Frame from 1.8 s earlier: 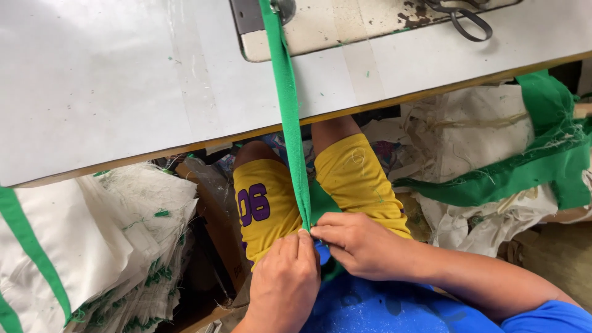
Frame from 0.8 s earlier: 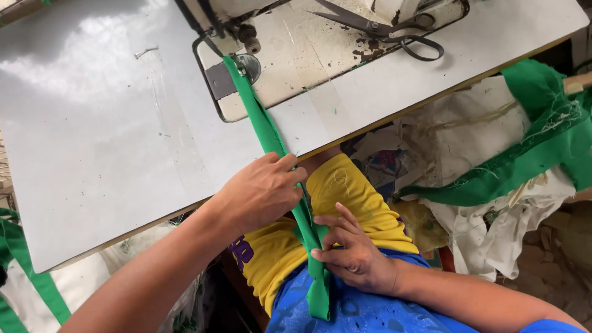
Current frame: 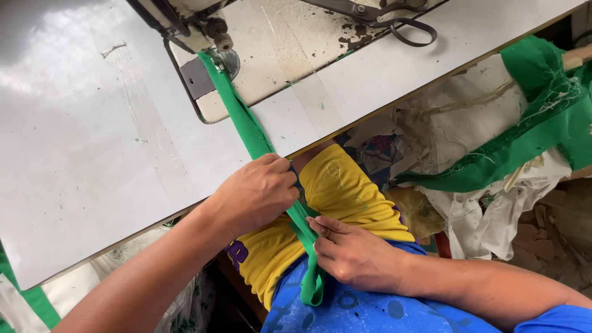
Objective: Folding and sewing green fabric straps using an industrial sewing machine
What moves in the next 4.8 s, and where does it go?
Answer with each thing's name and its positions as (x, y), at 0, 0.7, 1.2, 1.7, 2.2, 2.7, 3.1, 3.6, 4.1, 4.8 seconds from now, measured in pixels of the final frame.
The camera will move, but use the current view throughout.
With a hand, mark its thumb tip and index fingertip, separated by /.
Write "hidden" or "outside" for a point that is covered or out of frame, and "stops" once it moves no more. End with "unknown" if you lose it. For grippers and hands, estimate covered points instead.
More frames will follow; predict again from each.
green fabric strap: (260, 148) (260, 147) (267, 172) (270, 177) (269, 176) (270, 180) (271, 182) (262, 181) (266, 179) (259, 170)
left hand: (285, 189)/(279, 201) (294, 203)/(285, 212) (242, 142)/(252, 149) (261, 151)/(249, 159) (249, 142)/(236, 163) (251, 147)/(248, 163) (268, 164)/(270, 151) (273, 202)/(278, 206) (290, 205)/(283, 199) (226, 112)/(240, 104)
right hand: (324, 252)/(325, 252) (316, 260)/(311, 254) (313, 264)/(306, 260) (306, 266)/(305, 266) (314, 250)/(325, 263) (308, 262)/(310, 261) (309, 264)/(300, 263) (306, 269)/(300, 267) (307, 265)/(298, 262) (303, 268)/(294, 263)

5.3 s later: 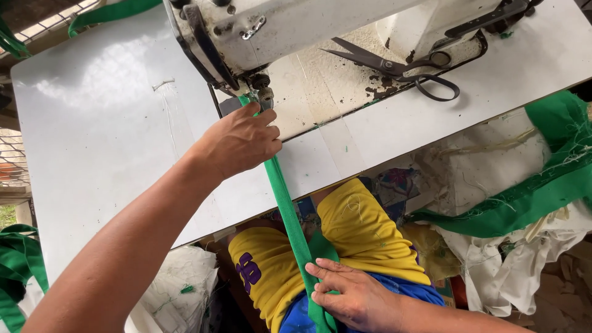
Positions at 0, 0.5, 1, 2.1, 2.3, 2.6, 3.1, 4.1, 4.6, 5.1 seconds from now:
green fabric strap: (285, 203) (285, 201) (281, 201) (283, 192) (282, 191) (278, 183) (274, 169) (264, 147) (263, 150) (261, 138)
left hand: (267, 137)/(254, 151) (270, 157)/(261, 136) (278, 182)/(269, 153) (285, 192)/(276, 165) (286, 191)/(274, 167) (277, 174)/(265, 146) (279, 177)/(263, 150) (270, 157)/(259, 126) (268, 165)/(264, 152) (264, 151)/(261, 143)
right hand: (321, 303)/(315, 298) (323, 308)/(316, 304) (319, 314)/(303, 303) (314, 275)/(303, 267) (311, 272)/(304, 267) (299, 247)/(291, 241) (297, 225)/(288, 221) (284, 185)/(272, 181) (275, 180)/(270, 174) (272, 163)/(268, 158)

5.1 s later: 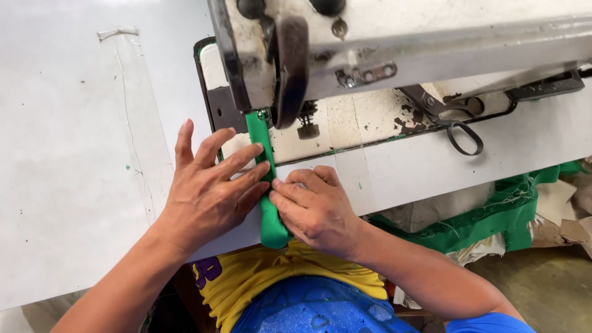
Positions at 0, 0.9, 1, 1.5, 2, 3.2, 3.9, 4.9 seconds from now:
green fabric strap: (265, 162) (273, 152) (273, 150) (284, 222) (283, 273) (288, 276) (283, 268) (291, 290)
left hand: (266, 178)/(264, 169) (255, 122)/(251, 106) (255, 121)/(247, 108) outside/(287, 328) outside outside outside outside
right hand: (276, 200)/(272, 192) (319, 258)/(313, 254) (308, 257)/(313, 247) (306, 330)/(341, 325) outside outside outside outside

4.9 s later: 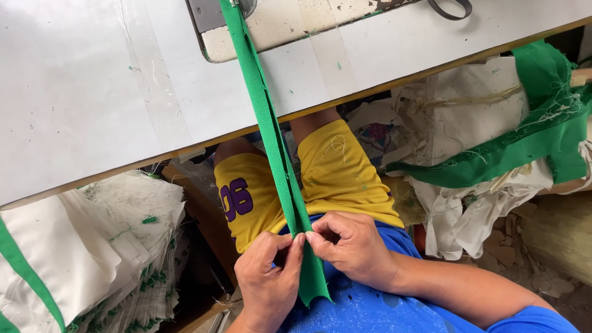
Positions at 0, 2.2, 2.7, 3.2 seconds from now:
green fabric strap: (276, 153) hidden hidden (281, 116)

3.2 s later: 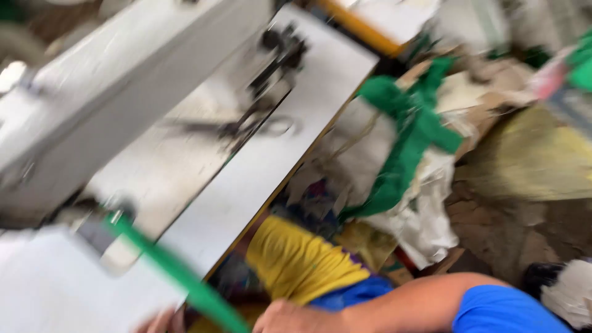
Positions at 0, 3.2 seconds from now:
green fabric strap: (185, 279) (165, 258)
left hand: (183, 324)/(187, 297) (218, 309)/(208, 315)
right hand: outside (290, 332)/outside

